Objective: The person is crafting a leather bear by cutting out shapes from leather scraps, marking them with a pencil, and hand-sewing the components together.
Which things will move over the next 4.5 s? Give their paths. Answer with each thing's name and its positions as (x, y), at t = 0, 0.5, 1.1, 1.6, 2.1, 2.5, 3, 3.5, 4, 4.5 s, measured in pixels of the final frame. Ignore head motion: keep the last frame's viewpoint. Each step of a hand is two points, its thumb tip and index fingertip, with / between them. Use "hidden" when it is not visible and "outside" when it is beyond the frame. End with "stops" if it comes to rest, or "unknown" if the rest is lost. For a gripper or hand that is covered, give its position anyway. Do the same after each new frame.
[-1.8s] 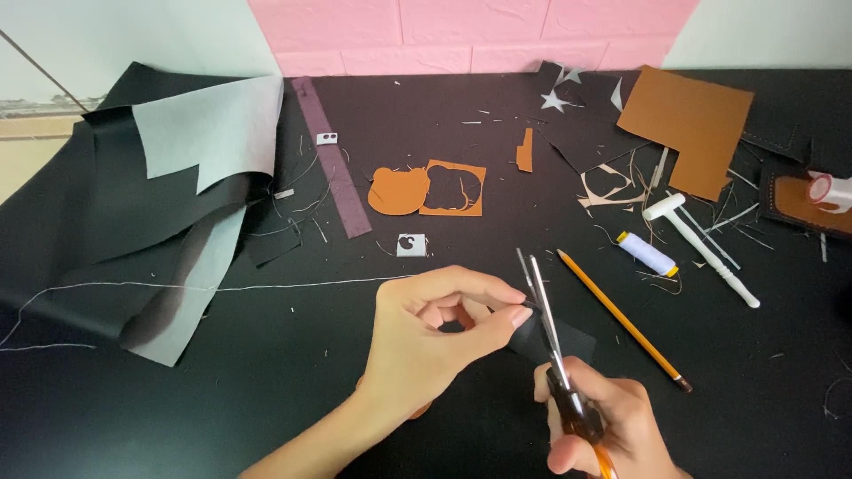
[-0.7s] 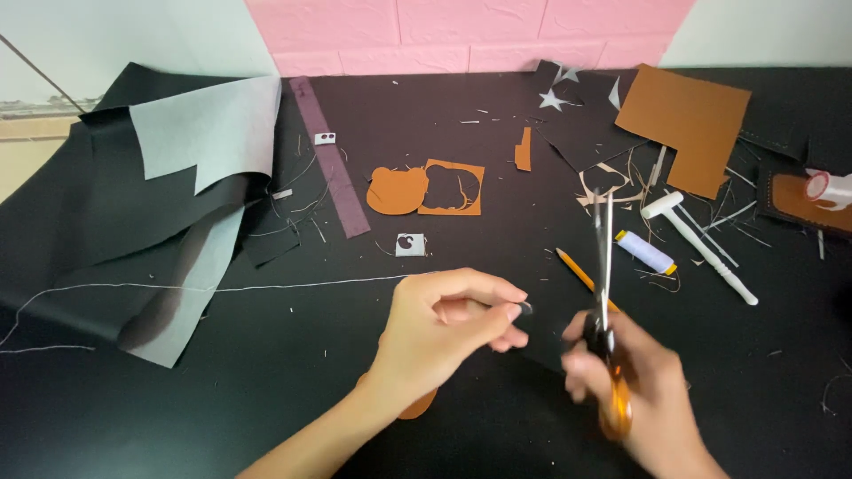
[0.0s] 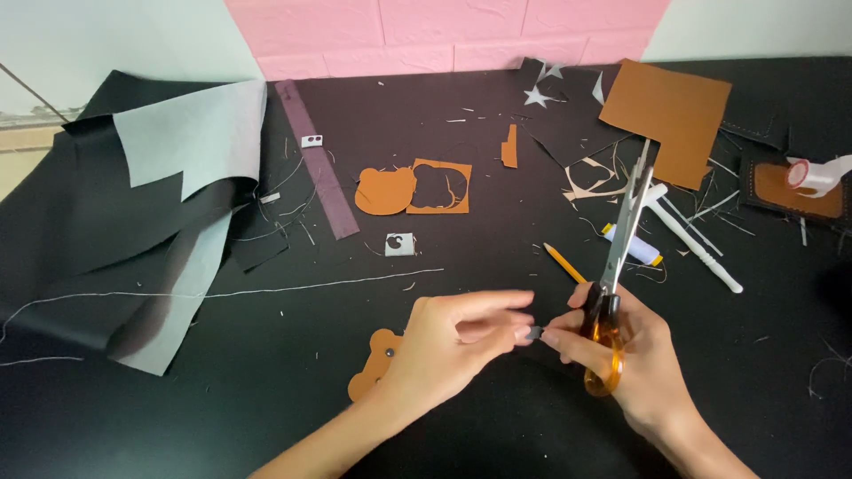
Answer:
orange-handled scissors: (606, 293) (610, 293) (633, 283) (706, 264) (612, 291) (569, 311) (524, 335) (646, 264) (649, 296) (626, 290)
yellow pencil: (575, 273) (575, 273) (575, 273) (575, 273) (575, 273) (575, 273) (575, 273) (575, 273) (575, 273) (595, 299)
black leather rectangle with grey backing: (535, 354) (535, 354) (535, 354) (508, 336) (513, 322) (505, 322) (496, 314) (507, 324) stops
small black leather half-round cutout: (535, 333) (530, 339) (550, 325) (598, 298) (556, 328) (529, 349) hidden hidden hidden (508, 366)
left hand: (525, 331)/(531, 300) (530, 352)/(534, 335) (491, 335)/(494, 310) (483, 311)/(484, 329) (481, 337)/(504, 339) (481, 334)/(496, 346) (471, 365)/(493, 361) (479, 368)/(497, 366) (484, 377)/(498, 365) (485, 379)/(495, 370)
right hand: (548, 337)/(567, 311) (561, 320)/(568, 309) (567, 323)/(586, 296) (617, 295)/(639, 268) (571, 328)/(582, 301) (538, 347)/(551, 321) (514, 363)/(524, 328) (656, 304)/(663, 252) (673, 332)/(694, 290) (610, 308)/(615, 305)

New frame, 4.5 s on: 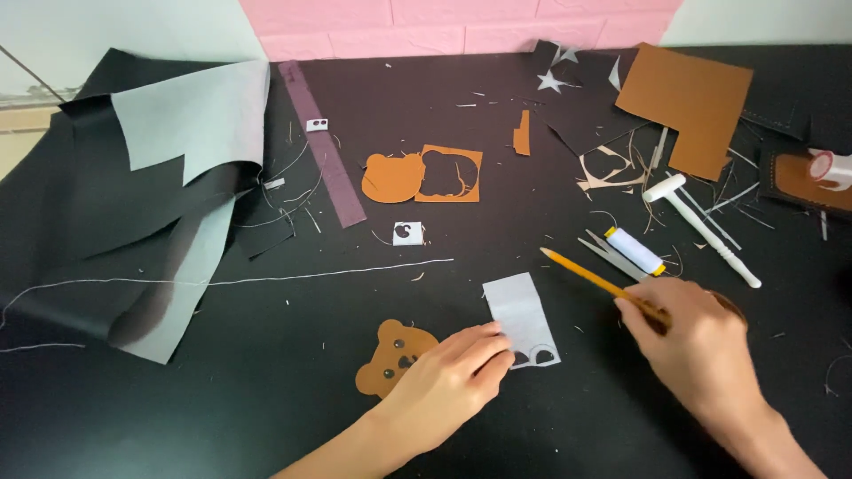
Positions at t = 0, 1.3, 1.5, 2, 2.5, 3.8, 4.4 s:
yellow pencil: (620, 293) (605, 335) (606, 334) (606, 334) (673, 324) (641, 310) (638, 314)
right hand: (625, 301)/(630, 298) (581, 334)/(551, 330) (585, 337)/(555, 297) (586, 331)/(552, 297) (610, 322)/(592, 311) (528, 330)/(566, 360) (528, 330)/(563, 360)

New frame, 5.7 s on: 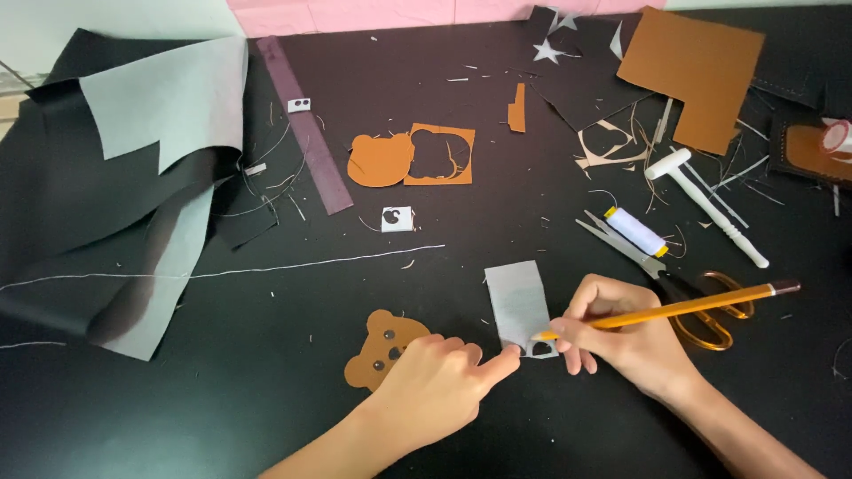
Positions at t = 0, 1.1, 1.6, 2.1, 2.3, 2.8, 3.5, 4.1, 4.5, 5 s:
yellow pencil: (666, 311) (666, 354) (665, 346) (659, 343) (650, 334) (627, 296) (598, 292) (572, 283) (557, 288) (569, 283)
left hand: (472, 364)/(505, 352) (477, 364)/(504, 355) (467, 370)/(507, 354) (477, 382)/(509, 359) (477, 381)/(510, 358) (473, 397)/(512, 358) (481, 400)/(511, 359) (477, 409)/(515, 362) (469, 421)/(518, 363) (484, 415)/(515, 366)
right hand: (548, 324)/(571, 341) (542, 341)/(582, 372) (542, 339)/(580, 370) (534, 329)/(572, 362) (523, 328)/(566, 352) (520, 320)/(565, 331) (519, 325)/(549, 323) (509, 334)/(539, 326) stops

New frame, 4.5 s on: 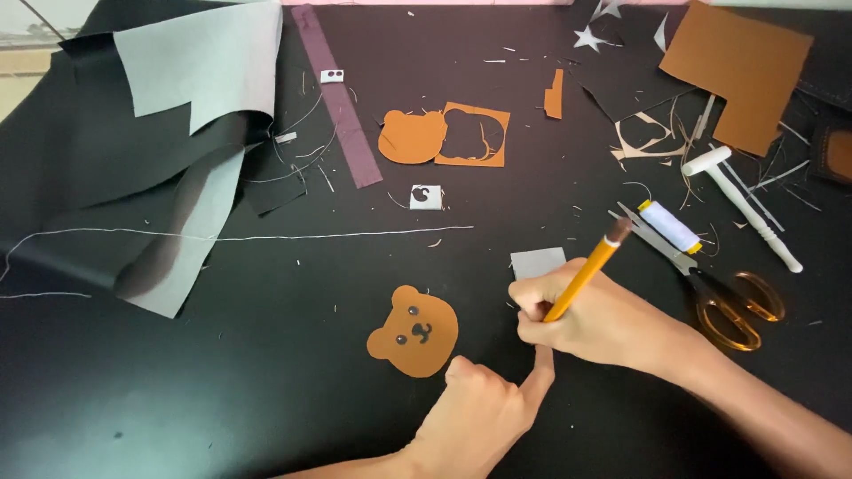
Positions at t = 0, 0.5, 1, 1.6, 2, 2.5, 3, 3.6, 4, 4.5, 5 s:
orange-handled scissors: (695, 273) (695, 273) (695, 273) (695, 273) (695, 273) (695, 273) (695, 273) (719, 293) (709, 295) (599, 367) (603, 361)
yellow pencil: (583, 278) (593, 273) (601, 275) (635, 276) (677, 345) (664, 320) stops
black leather rectangle with grey backing: (538, 273) (538, 273) (538, 273) (538, 273) (538, 273) (538, 273) (555, 302) (519, 245) (536, 220) (515, 206) (547, 169)
left hand: (486, 404)/(539, 350) (501, 399)/(536, 353) (496, 404)/(535, 350) (482, 395)/(536, 343) (426, 363)/(488, 310) (483, 305)/(472, 323) (540, 310)/(528, 259) (522, 259)/(517, 247) (550, 251)/(524, 203) (526, 248)/(509, 178) (534, 231)/(521, 173)
right hand: (535, 325)/(567, 312) (534, 322)/(567, 312) (539, 320)/(572, 313) (557, 313)/(591, 308) (631, 299)/(606, 276) (734, 313)/(721, 286) (725, 330)/(725, 287) (739, 350)/(715, 330) (634, 360)/(627, 305) (604, 428)/(558, 393) (580, 420)/(569, 397)

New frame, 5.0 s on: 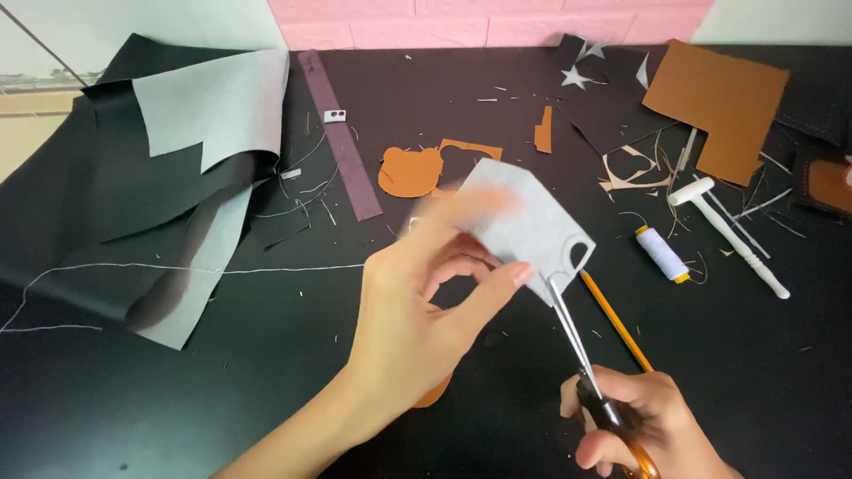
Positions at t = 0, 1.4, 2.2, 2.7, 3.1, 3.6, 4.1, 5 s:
orange-handled scissors: (594, 392) (588, 390) (586, 387) (587, 381) (591, 381) (593, 378) (599, 378) (610, 377)
black leather rectangle with grey backing: (523, 229) (544, 238) (544, 237) (550, 237) (556, 240) (562, 250) (560, 256) (564, 269)
left hand: (524, 270)/(510, 218) (536, 302)/(549, 250) (537, 304)/(548, 234) (544, 302)/(547, 232) (552, 307)/(551, 238) (558, 314)/(562, 245) (550, 300)/(548, 260) (563, 317)/(543, 281)
right hand: (577, 450)/(567, 426) (609, 452)/(555, 425) (602, 444)/(558, 426) (606, 448)/(563, 427) (623, 451)/(554, 430) (619, 454)/(559, 423) (626, 454)/(556, 420) (632, 454)/(561, 415)

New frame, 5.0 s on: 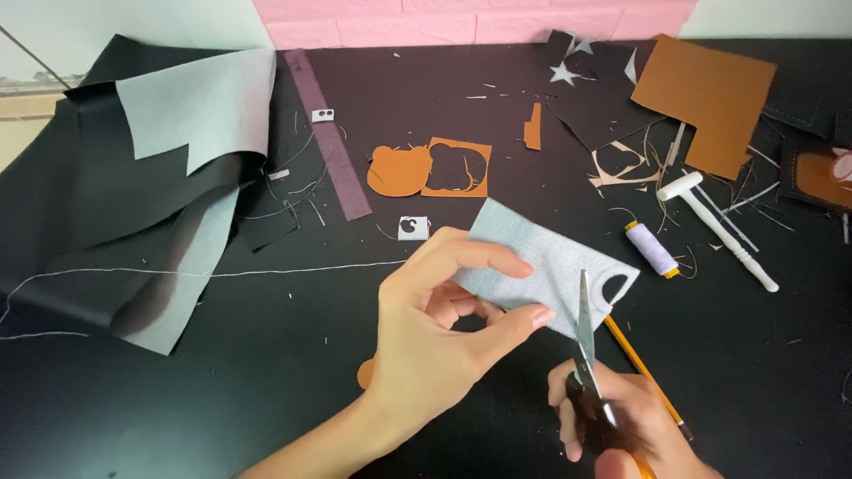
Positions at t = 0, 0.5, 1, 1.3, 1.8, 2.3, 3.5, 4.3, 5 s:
black leather rectangle with grey backing: (545, 267) (531, 288) (529, 299) (526, 299) (526, 307) (534, 310) (546, 348) (550, 354) (556, 356)
left hand: (546, 316)/(526, 279) (550, 317)/(522, 240) (547, 313)/(516, 255) (546, 312)/(512, 254) (549, 322)/(522, 260) (548, 325)/(539, 277) (549, 329)/(540, 342) (553, 335)/(544, 349) (557, 334)/(526, 360)
right hand: (617, 453)/(550, 413) (622, 453)/(546, 407) (614, 456)/(546, 415) (610, 448)/(547, 414) (617, 450)/(551, 418) (624, 453)/(551, 410) (614, 441)/(531, 363) (601, 436)/(551, 341) (625, 435)/(532, 356)

